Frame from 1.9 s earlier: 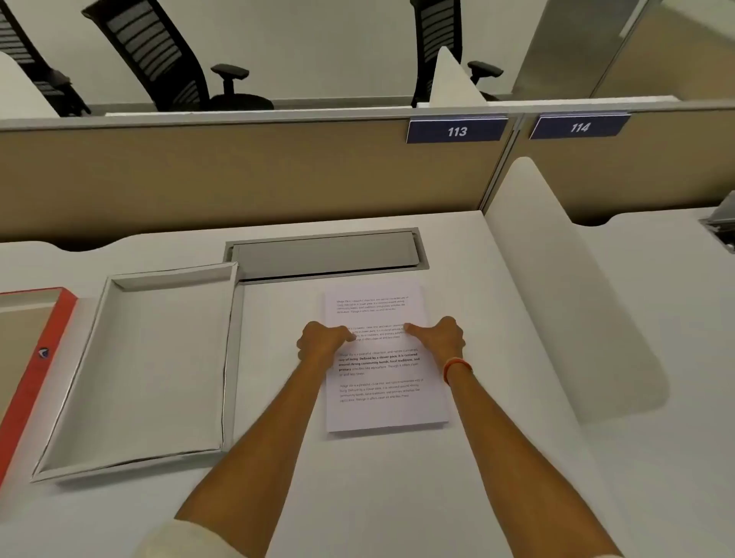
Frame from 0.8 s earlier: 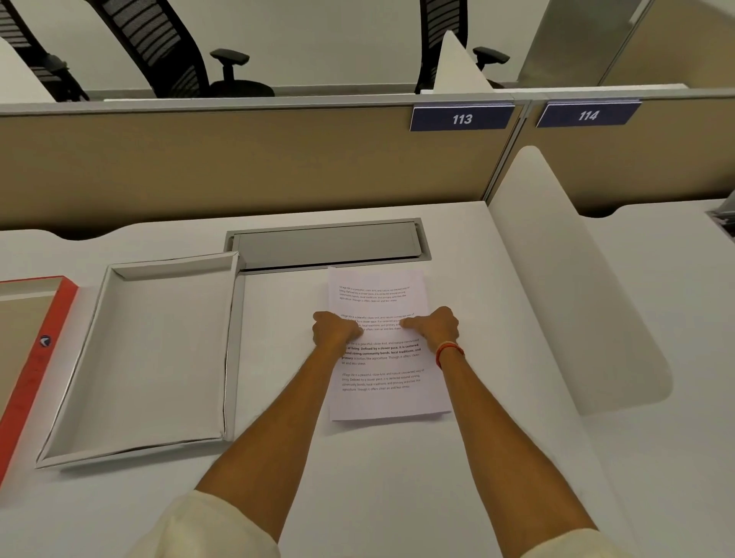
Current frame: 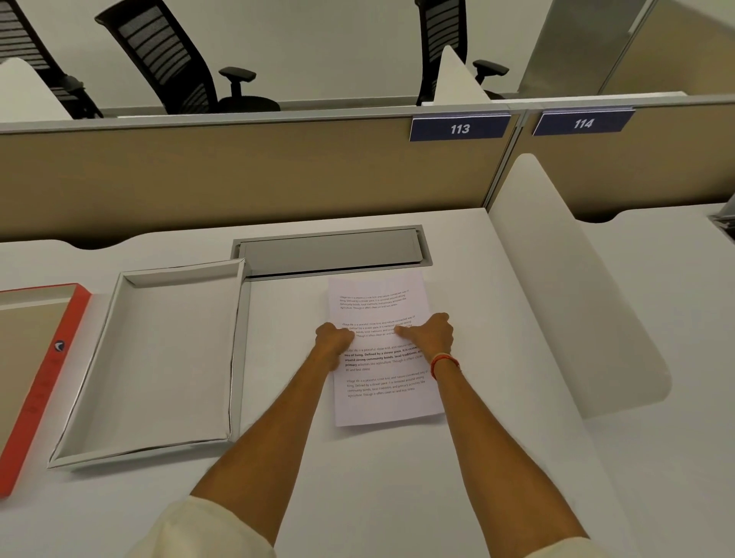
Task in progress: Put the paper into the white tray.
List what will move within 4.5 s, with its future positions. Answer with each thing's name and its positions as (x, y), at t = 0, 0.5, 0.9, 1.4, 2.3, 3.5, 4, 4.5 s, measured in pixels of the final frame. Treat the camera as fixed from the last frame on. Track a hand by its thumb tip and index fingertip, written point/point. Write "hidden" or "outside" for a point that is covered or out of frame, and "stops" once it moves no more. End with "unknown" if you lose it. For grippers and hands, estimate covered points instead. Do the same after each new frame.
stack of printed white paper: (384, 346) (381, 346) (332, 326) (197, 337) (143, 353) (156, 350) (154, 349) (149, 350)
left hand: (352, 336)/(344, 334) (349, 332)/(337, 332) (298, 309)/(288, 308) (165, 315)/(160, 315) (124, 337)/(127, 340) (135, 340)/(139, 343) (138, 338)/(127, 337) (132, 337)/(119, 339)
right hand: (396, 327)/(427, 324) (404, 315)/(419, 325) (363, 292)/(376, 302) (235, 296)/(247, 305) (187, 325)/(199, 333) (197, 327)/(209, 329) (204, 329)/(217, 324) (205, 329)/(216, 325)

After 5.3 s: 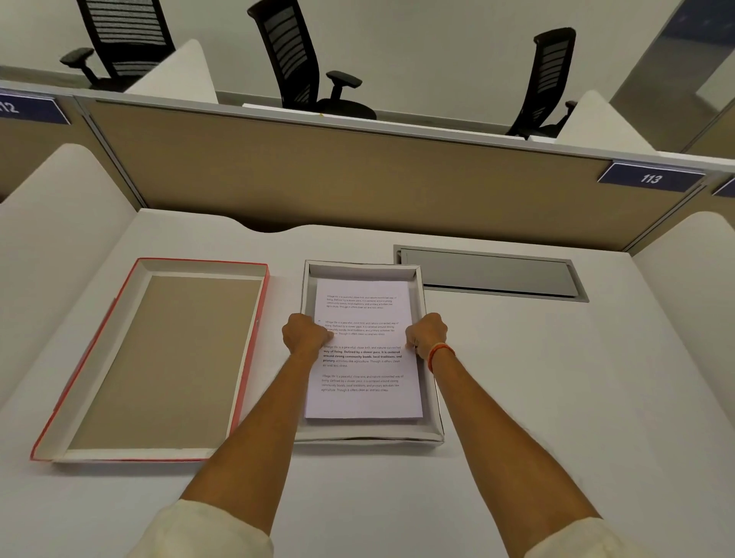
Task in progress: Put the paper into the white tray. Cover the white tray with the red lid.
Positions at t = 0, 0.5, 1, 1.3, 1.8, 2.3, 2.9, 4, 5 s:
red box lid: (167, 354) (167, 354) (167, 354) (167, 354) (167, 354) (167, 354) (167, 354) (167, 354) (187, 353)
left hand: (334, 332)/(319, 333) (335, 334)/(319, 333) (346, 335)/(343, 351) (350, 356)/(358, 362) (345, 369)/(364, 367) (341, 378)/(356, 370) (339, 377)/(355, 369) (234, 337)/(238, 336) (87, 392)/(75, 392)
right hand: (409, 341)/(413, 337) (410, 345)/(414, 339) (388, 287)/(394, 299) (374, 269)/(371, 272) (360, 270)/(363, 280) (365, 275)/(366, 275) (365, 277)/(366, 277) (347, 275)/(337, 273) (225, 384)/(253, 357)

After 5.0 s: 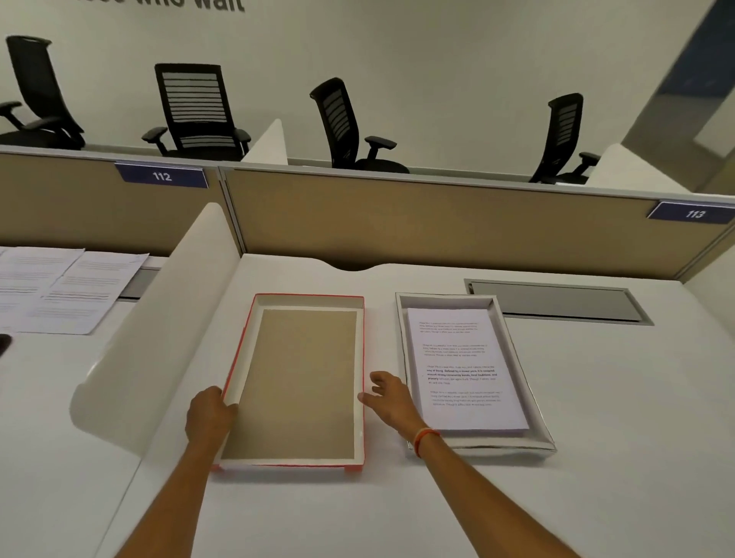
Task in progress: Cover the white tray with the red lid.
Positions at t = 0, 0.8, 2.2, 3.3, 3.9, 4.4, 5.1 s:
red box lid: (299, 377) (310, 361) (424, 340) (452, 366) (456, 369) stops
left hand: (233, 408)/(224, 408) (260, 365)/(260, 358) (514, 355)/(460, 315) (407, 361)/(395, 358) (415, 351)/(402, 339) (414, 352)/(401, 336) (416, 352)/(403, 329)
right hand: (359, 396)/(373, 375) (367, 423)/(368, 396) (452, 295)/(468, 283) (516, 342)/(523, 336) (525, 357)/(521, 362) (523, 348)/(516, 351) (519, 360)/(520, 329)

